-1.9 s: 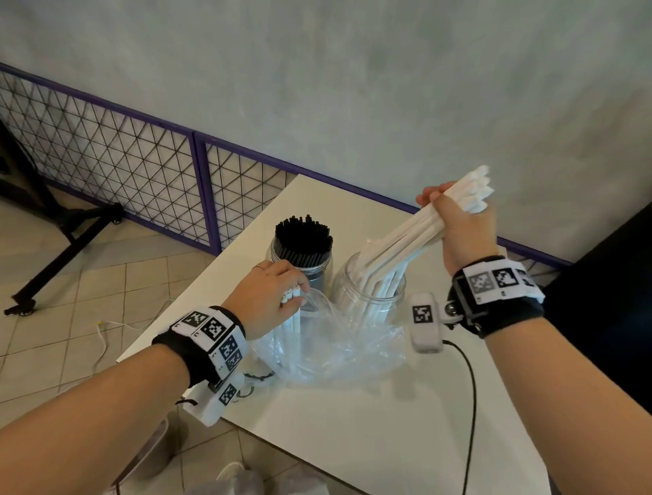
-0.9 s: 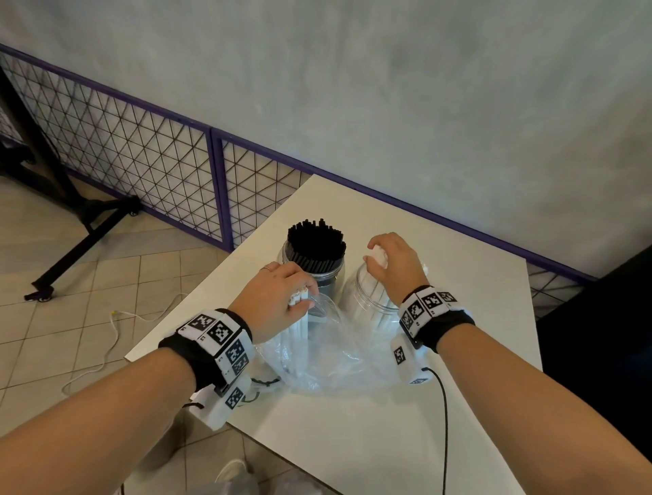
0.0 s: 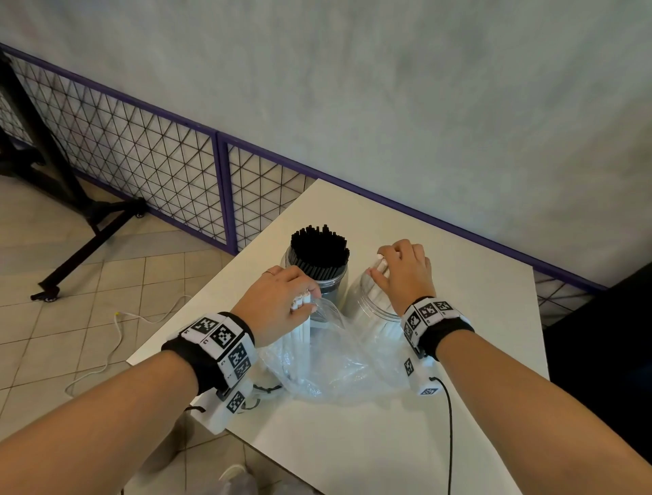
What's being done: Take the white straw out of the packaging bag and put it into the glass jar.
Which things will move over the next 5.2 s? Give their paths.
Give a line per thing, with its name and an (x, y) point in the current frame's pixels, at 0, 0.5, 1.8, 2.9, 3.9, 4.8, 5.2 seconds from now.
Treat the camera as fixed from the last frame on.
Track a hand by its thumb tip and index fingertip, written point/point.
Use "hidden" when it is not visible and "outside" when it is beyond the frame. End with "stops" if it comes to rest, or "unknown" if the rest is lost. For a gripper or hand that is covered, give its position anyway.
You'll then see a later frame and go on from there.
clear plastic packaging bag: (331, 357) (331, 360) (304, 376) (336, 364) stops
bunch of white straws: (374, 286) (378, 286) (393, 297) hidden hidden hidden hidden
bunch of white straws: hidden hidden (302, 325) (431, 256) (394, 288) (382, 289) (383, 287)
left hand: (315, 306)/(318, 297) (315, 307)/(317, 298) (297, 333)/(305, 291) (298, 324)/(301, 302) (300, 320)/(302, 299) (300, 320)/(303, 298) (302, 317)/(305, 294)
right hand: (371, 270)/(380, 256) (373, 262)/(384, 250) (279, 346)/(293, 312) (434, 213)/(442, 218) (418, 221)/(401, 230) (377, 278)/(392, 254) (375, 284)/(393, 253)

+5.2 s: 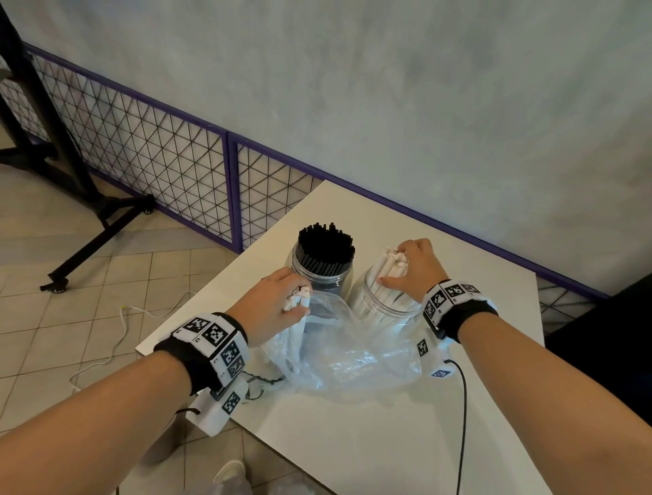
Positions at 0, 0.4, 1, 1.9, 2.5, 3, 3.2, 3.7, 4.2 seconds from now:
clear plastic packaging bag: (341, 352) (343, 351) (343, 351) (344, 352) (343, 351) (318, 368) (307, 370) (305, 367) (304, 364)
left hand: (308, 309)/(311, 287) (308, 309)/(312, 288) (307, 310)/(311, 290) (310, 308)/(313, 288) (308, 310)/(312, 290) (311, 310)/(314, 283) (317, 315)/(313, 290) (292, 315)/(302, 288) (284, 319)/(289, 294)
right hand: (379, 281)/(397, 252) (380, 282)/(397, 252) (391, 273)/(410, 249) (378, 271)/(382, 237) (367, 266)/(376, 226) (300, 333)/(312, 283) (285, 334)/(289, 312) (278, 328)/(293, 316) (296, 316)/(302, 308)

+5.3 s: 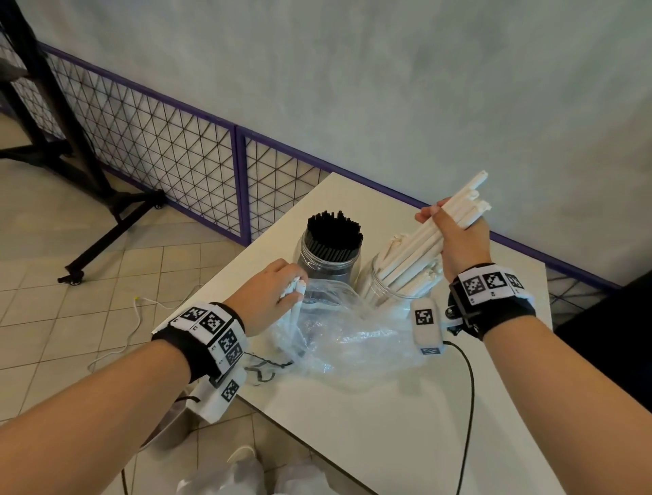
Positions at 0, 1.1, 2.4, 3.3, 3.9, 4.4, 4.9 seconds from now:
bunch of white straws: (430, 237) (405, 271) hidden hidden hidden hidden hidden
right hand: (434, 208)/(439, 206) (400, 289)/(448, 248) (390, 276)/(388, 236) (389, 241)/(391, 232) (423, 246)/(414, 230) (416, 265)/(422, 235) (427, 238)/(412, 233)

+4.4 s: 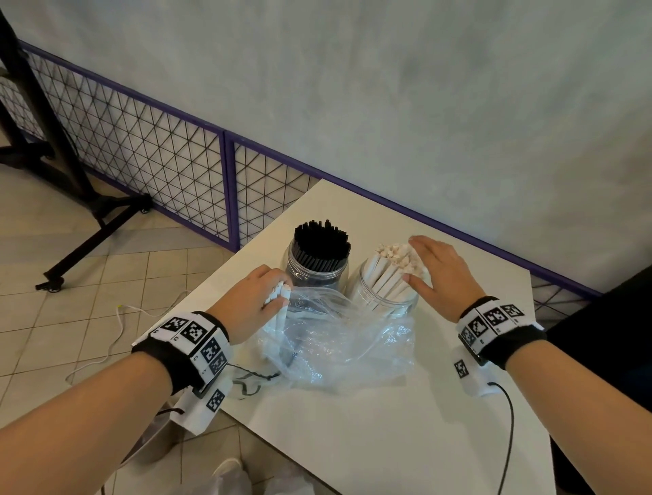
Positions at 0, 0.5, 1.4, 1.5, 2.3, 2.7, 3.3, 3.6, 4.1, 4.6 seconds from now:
clear plastic packaging bag: (339, 342) (340, 343) (340, 340) (342, 340) (315, 352) (331, 347) (312, 348) (334, 339) (304, 352) (297, 351)
bunch of white straws: hidden hidden (284, 302) (284, 302) (323, 299) (431, 249) (405, 282) stops
bunch of white straws: hidden hidden hidden hidden (267, 298) (270, 298) (270, 293) (276, 299) (309, 304) (311, 303)
left hand: (285, 298)/(291, 287) (285, 297)/(291, 285) (290, 304)/(287, 288) (292, 309)/(293, 286) (275, 301)/(279, 294) (278, 301)/(282, 295) (278, 295)/(281, 291) (291, 298)/(284, 273) (279, 335)/(281, 294) (278, 334)/(283, 299)
right hand: (404, 275)/(409, 245) (415, 248)/(399, 243) (262, 320)/(277, 300) (261, 319)/(272, 308) (314, 278)/(306, 283) (443, 208)/(433, 214) (315, 294)/(329, 259) (253, 316)/(274, 290) (298, 297)/(291, 300) (287, 302)/(291, 309)

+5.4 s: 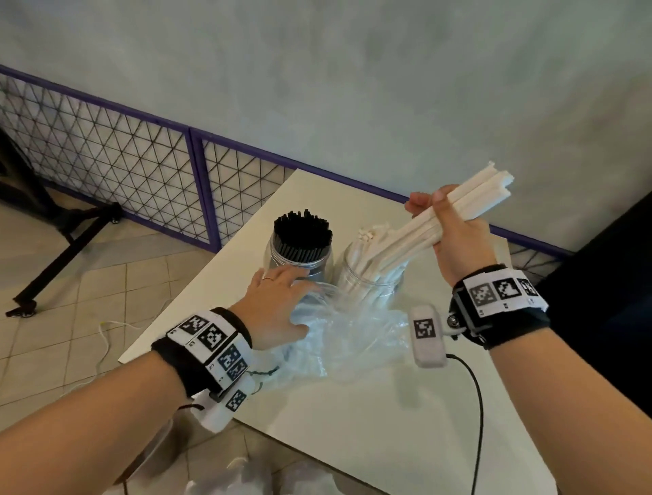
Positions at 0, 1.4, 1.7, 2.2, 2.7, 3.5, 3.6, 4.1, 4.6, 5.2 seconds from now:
clear plastic packaging bag: (336, 335) (351, 327) stops
bunch of white straws: (433, 223) (395, 227) (393, 227) (381, 235) (380, 252) (371, 253) (367, 258) hidden hidden hidden
left hand: (308, 324)/(322, 282) (344, 295)/(354, 269) (343, 295)/(352, 271) (343, 294)/(353, 269) (346, 294)/(356, 269) (343, 296)/(346, 273) (343, 296)/(349, 270) (360, 267)/(354, 237) (373, 256)/(364, 229) (373, 251)/(374, 214)
right hand: (435, 192)/(436, 196) (421, 171)/(399, 185) (380, 193)/(388, 193) (371, 208)/(375, 204) (393, 248)/(395, 240) (382, 230)/(374, 211) (379, 238)/(365, 226) (394, 235)/(435, 211) (367, 268)/(389, 239) (375, 253)/(387, 216)

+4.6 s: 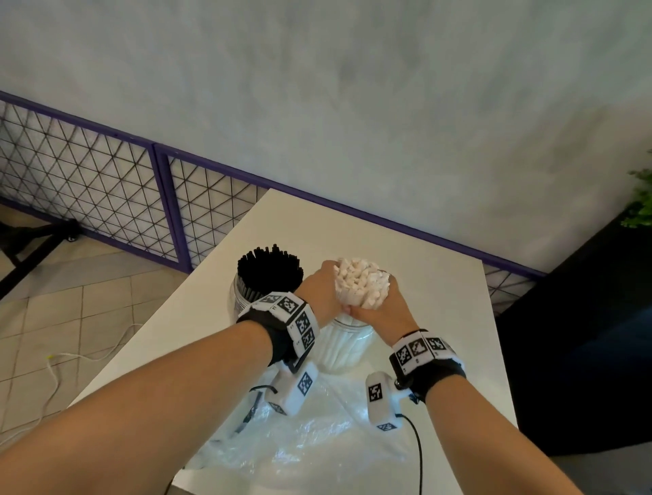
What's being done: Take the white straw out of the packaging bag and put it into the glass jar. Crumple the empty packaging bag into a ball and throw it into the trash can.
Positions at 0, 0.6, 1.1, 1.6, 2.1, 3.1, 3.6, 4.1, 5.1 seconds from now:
clear plastic packaging bag: (316, 429) (316, 429) (316, 429) (318, 440) (334, 436) (329, 278) (337, 302) (357, 332) (383, 290)
left hand: (347, 297)/(337, 267) (346, 293)/(347, 251) (348, 314)/(343, 255) (316, 474)/(347, 360) (330, 458)/(341, 357) (245, 235)/(260, 232) (258, 226)/(275, 232) (273, 254)/(281, 240) (306, 371)/(310, 354)
right hand: (340, 311)/(364, 276) (349, 295)/(361, 254) (347, 305)/(361, 256) (408, 299)/(429, 260) (376, 377)/(378, 370) (372, 382)/(369, 361) (413, 340)/(415, 293) (456, 275)/(447, 284) (491, 266)/(479, 279)

